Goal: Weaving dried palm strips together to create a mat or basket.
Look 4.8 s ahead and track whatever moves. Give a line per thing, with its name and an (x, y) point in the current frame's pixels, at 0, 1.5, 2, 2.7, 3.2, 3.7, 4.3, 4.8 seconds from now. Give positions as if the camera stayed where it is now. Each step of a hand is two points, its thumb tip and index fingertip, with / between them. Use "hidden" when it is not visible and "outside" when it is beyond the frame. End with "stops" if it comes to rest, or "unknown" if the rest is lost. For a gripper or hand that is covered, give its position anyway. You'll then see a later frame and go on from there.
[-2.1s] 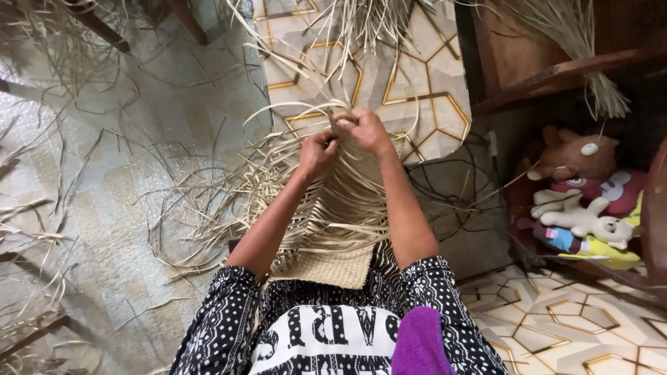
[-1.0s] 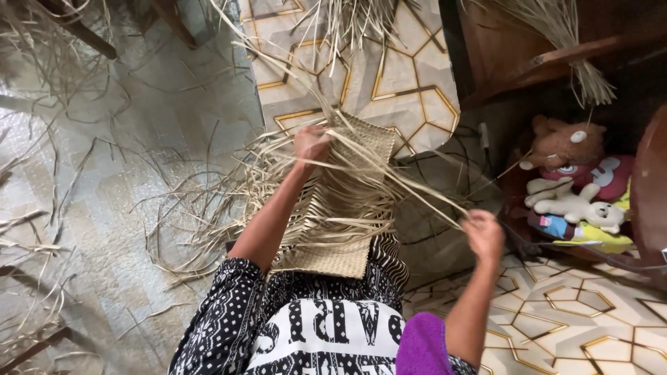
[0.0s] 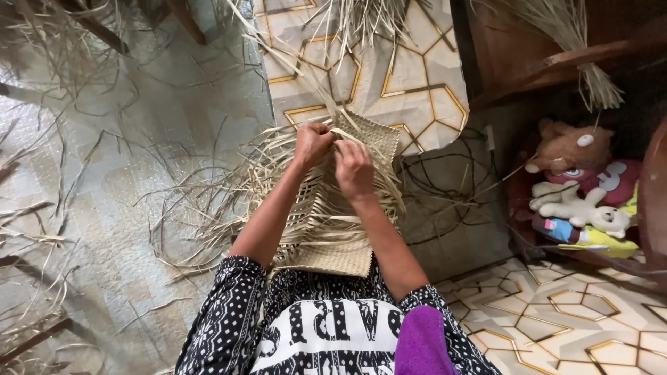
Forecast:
partly woven palm strip mat: (336, 198) (331, 198) (335, 200) (334, 194) (337, 192) (339, 194) (341, 181) (338, 182)
left hand: (336, 139)/(337, 139) (247, 65)/(246, 64) (329, 168)/(330, 171) (334, 130)/(334, 131) stops
right hand: (335, 154)/(336, 144) (344, 147)/(343, 136) (333, 141)/(342, 144) (344, 141)/(347, 143) (467, 201)/(467, 203) (341, 278)/(339, 240) (367, 203)/(357, 189) (348, 207)/(342, 197)

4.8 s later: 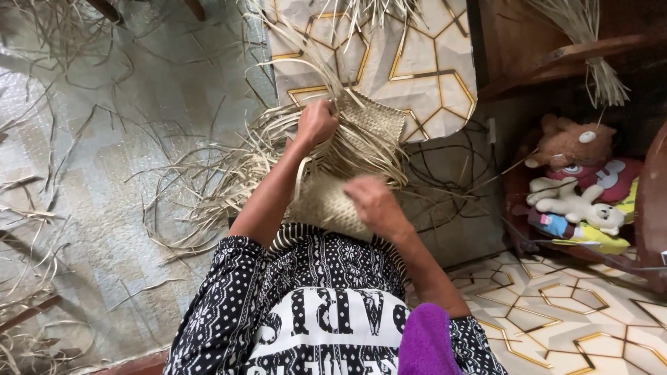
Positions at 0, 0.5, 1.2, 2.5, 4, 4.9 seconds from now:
left hand: (339, 117)/(335, 119) (338, 126)/(336, 129) (344, 127)/(338, 126) (344, 122)/(336, 128) (333, 130)/(337, 126) (339, 126)/(340, 125)
right hand: (349, 197)/(344, 187) (314, 247)/(318, 228) (350, 120)/(342, 116) (338, 119)/(340, 120) (340, 118)/(338, 116) (346, 122)/(350, 128)

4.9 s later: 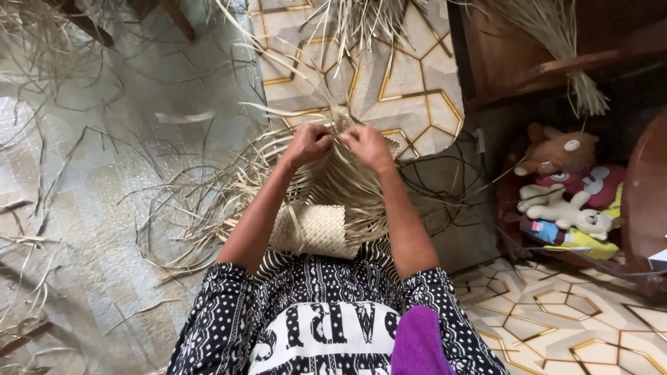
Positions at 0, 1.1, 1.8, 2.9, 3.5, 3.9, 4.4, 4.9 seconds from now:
left hand: (333, 141)/(334, 140) (330, 143)/(332, 145) (338, 142)/(341, 144) (332, 136)/(334, 138) (332, 137)/(333, 139) (339, 141)/(336, 142) (333, 137)/(334, 136) (270, 53)/(264, 52)
right hand: (340, 138)/(344, 143) (331, 148)/(335, 143) (338, 136)/(338, 136) (332, 142)/(334, 144) (614, 227)/(620, 225) (433, 174)/(457, 165) (333, 177)/(335, 157) (338, 168)/(334, 155)

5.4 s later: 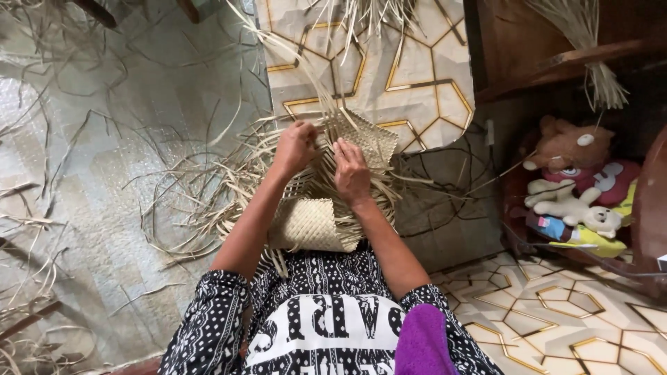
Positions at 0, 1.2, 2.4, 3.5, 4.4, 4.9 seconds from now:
left hand: (316, 140)/(318, 138) (334, 131)/(331, 131) (327, 123)/(328, 129) (335, 128)/(335, 133) (344, 130)/(332, 140) (346, 135)/(350, 135)
right hand: (336, 157)/(335, 144) (335, 126)/(335, 125) (332, 79)/(324, 76) unknown

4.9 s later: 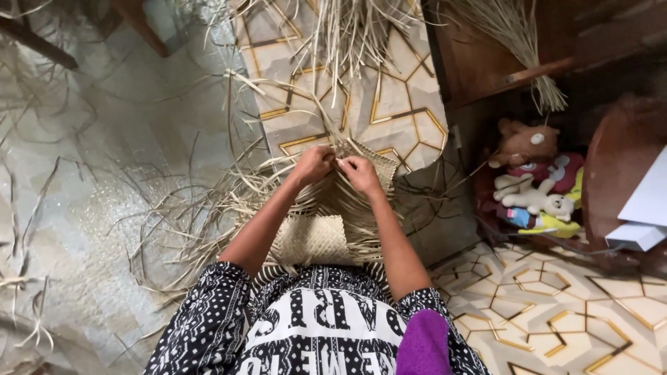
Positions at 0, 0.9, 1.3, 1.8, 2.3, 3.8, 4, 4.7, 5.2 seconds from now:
left hand: (333, 159)/(337, 157) (327, 169)/(331, 165) (328, 165)/(327, 168) (331, 164)/(330, 167) (330, 168)/(330, 168) (340, 162)/(342, 161) (339, 161)/(340, 163) (339, 163)/(334, 167) (332, 163)/(337, 158)
right hand: (341, 163)/(341, 166) (331, 153)/(331, 151) (333, 167)/(337, 167) (335, 170)/(335, 174) (327, 149)/(332, 144) (339, 173)/(348, 172) (349, 151)/(362, 165) (332, 147)/(347, 142) (334, 162)/(344, 158)

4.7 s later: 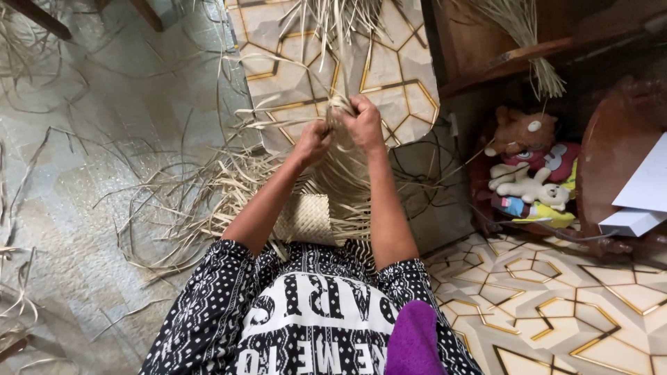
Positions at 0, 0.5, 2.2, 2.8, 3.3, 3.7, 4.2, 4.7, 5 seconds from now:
left hand: (334, 134)/(329, 139) (327, 134)/(332, 129) (242, 4)/(245, 4) (313, 133)/(305, 137) (327, 128)/(323, 133) (332, 132)/(324, 141) (335, 129)/(325, 135) (338, 137)/(332, 132) (330, 128)/(321, 132)
right hand: (326, 113)/(341, 110) (329, 133)/(339, 130) (328, 165)/(333, 143) (329, 167)/(332, 142) (353, 195)/(367, 179) (365, 201)/(368, 205) (341, 123)/(337, 118) (335, 127)/(332, 125) (328, 127)/(331, 128)

